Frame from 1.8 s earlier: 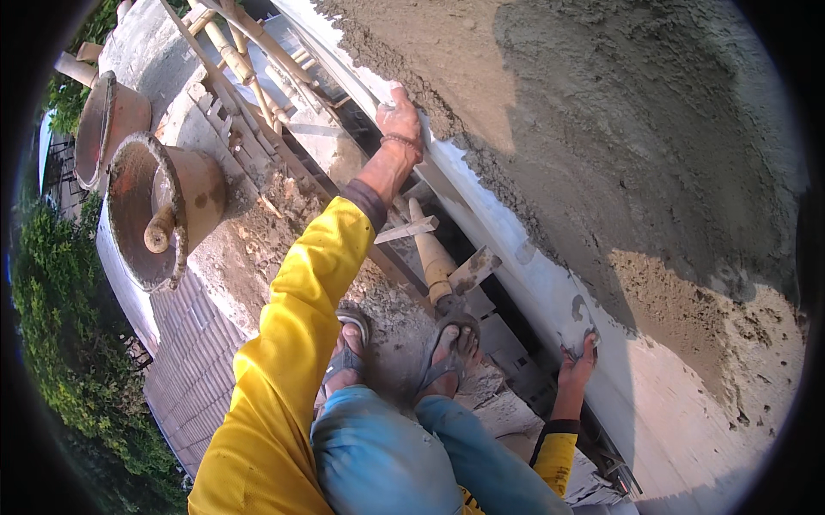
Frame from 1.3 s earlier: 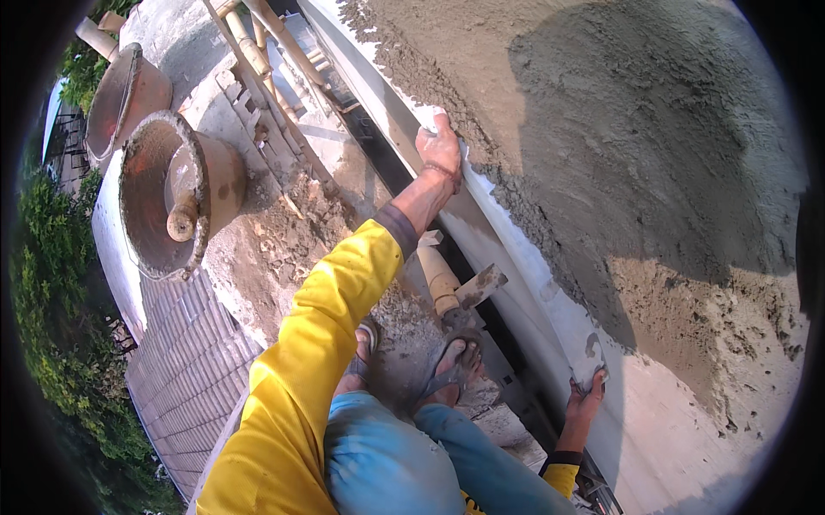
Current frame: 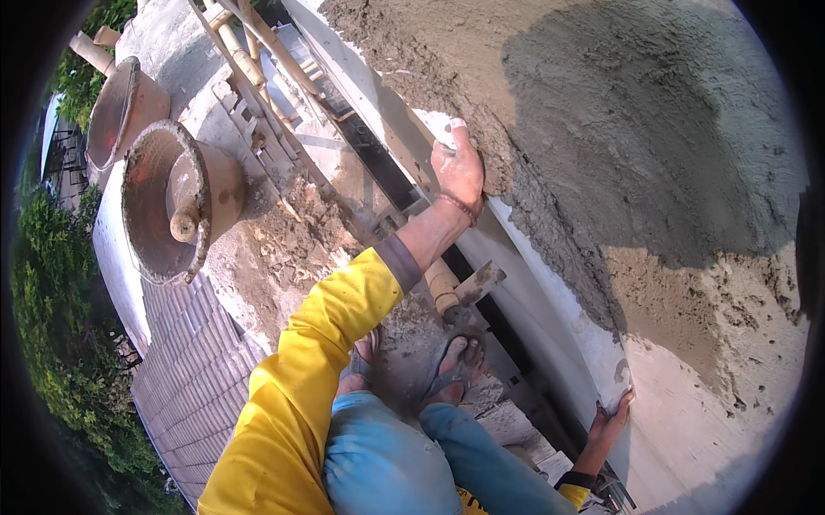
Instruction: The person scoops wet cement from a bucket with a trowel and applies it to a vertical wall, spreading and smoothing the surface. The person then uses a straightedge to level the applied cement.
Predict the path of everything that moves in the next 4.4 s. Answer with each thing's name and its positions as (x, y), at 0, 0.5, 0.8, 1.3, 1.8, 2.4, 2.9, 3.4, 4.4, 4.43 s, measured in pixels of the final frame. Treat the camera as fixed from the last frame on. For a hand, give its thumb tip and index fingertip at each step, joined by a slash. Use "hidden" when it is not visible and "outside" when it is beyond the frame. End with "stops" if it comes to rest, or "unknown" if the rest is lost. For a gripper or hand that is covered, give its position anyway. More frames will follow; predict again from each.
long aluminum straightedge: (496, 216) (520, 251) (490, 200) (523, 231) (484, 263) (453, 235) (415, 246) (407, 257) (426, 184) (429, 184)
left hand: (451, 119)/(457, 127) (489, 149)/(487, 145) (418, 73)/(428, 93) (475, 119)/(479, 129) (442, 178)/(450, 183) (433, 167)/(418, 174) (364, 159)/(364, 163) (352, 158)/(357, 157) (376, 57)/(371, 61) (375, 59)/(370, 64)
right hand: (632, 395)/(626, 384) (644, 419)/(638, 406) (628, 383)/(624, 370) (648, 413)/(642, 401) (640, 432)/(639, 419) (581, 432)/(573, 424) (559, 446)/(549, 433) (541, 445)/(535, 430) (571, 372)/(553, 366) (567, 373)/(549, 367)

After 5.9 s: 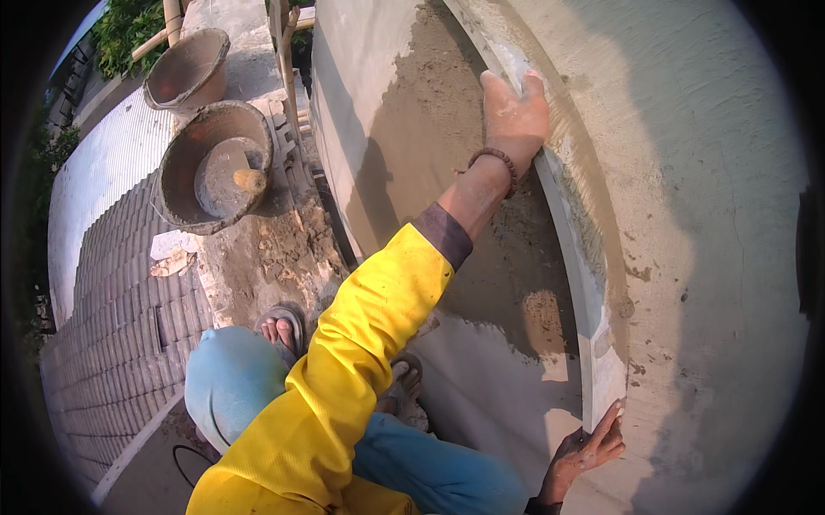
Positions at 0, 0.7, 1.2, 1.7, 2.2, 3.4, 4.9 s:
long aluminum straightedge: (565, 193) (507, 160) (512, 189) (534, 198) (521, 231) (436, 208) (469, 210)
left hand: (532, 73)/(511, 81) (471, 59)/(457, 65) (483, 100)/(461, 105) (521, 165)/(492, 161) (505, 160)/(480, 158) (407, 143)/(400, 143) (444, 150)/(435, 155)
right hand: (593, 432)/(619, 408) (561, 402)/(583, 363) (552, 416)/(571, 379) (562, 439)/(582, 414) (562, 433)/(580, 408) (520, 408)/(532, 374) (548, 413)/(556, 382)

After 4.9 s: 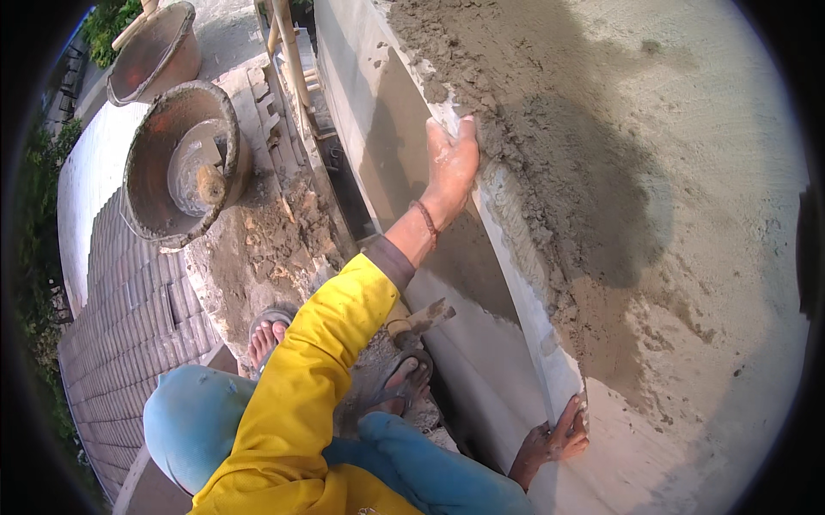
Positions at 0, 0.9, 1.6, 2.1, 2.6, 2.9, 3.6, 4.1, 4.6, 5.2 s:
long aluminum straightedge: (496, 196) (534, 196) (520, 171) (547, 189) (528, 227) (482, 230) (221, 230) (223, 246) (185, 264) (78, 162)
left hand: (465, 119)/(453, 123) (502, 100)/(487, 106) (483, 67)/(469, 73) (515, 85)/(496, 90) (496, 126)/(474, 117) (418, 101)/(408, 92) (141, 141)/(145, 139) (183, 166)/(170, 177) (111, 160)/(106, 166) unknown
right hand: (564, 425)/(576, 396) (581, 447)/(603, 421) (590, 437)/(614, 406) (589, 445)/(612, 419) (576, 457)/(609, 436) (548, 454)/(582, 445) (477, 426)/(494, 387) (473, 427)/(465, 381) (436, 418)/(432, 373) (273, 333)/(257, 275)

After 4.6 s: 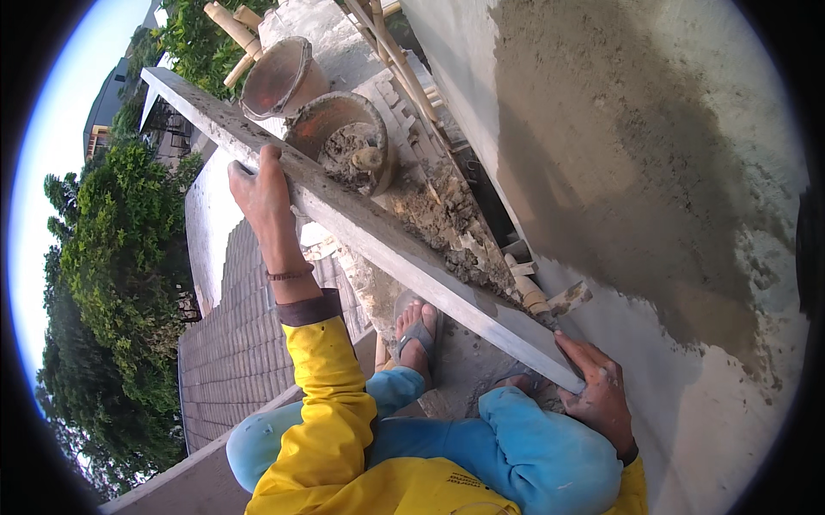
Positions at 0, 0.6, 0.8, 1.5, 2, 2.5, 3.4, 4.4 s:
long aluminum straightedge: (346, 216) (237, 148) (303, 164) (246, 202) (314, 200) (654, 157) (712, 161) (693, 182)
left hand: (270, 147)/(263, 155) (168, 78)/(153, 109) (254, 107)/(262, 128) (171, 161)/(195, 148) (197, 142)/(230, 109) (622, 37)/(613, 32) (671, 65)/(678, 76) (681, 106)/(612, 110)
right hand: (562, 384)/(563, 331) (420, 285)/(409, 233) (442, 282)/(431, 243) (466, 326)/(454, 264) (512, 355)/(534, 294) (656, 450)/(692, 434) (690, 463)/(720, 457) (722, 445)/(738, 449)

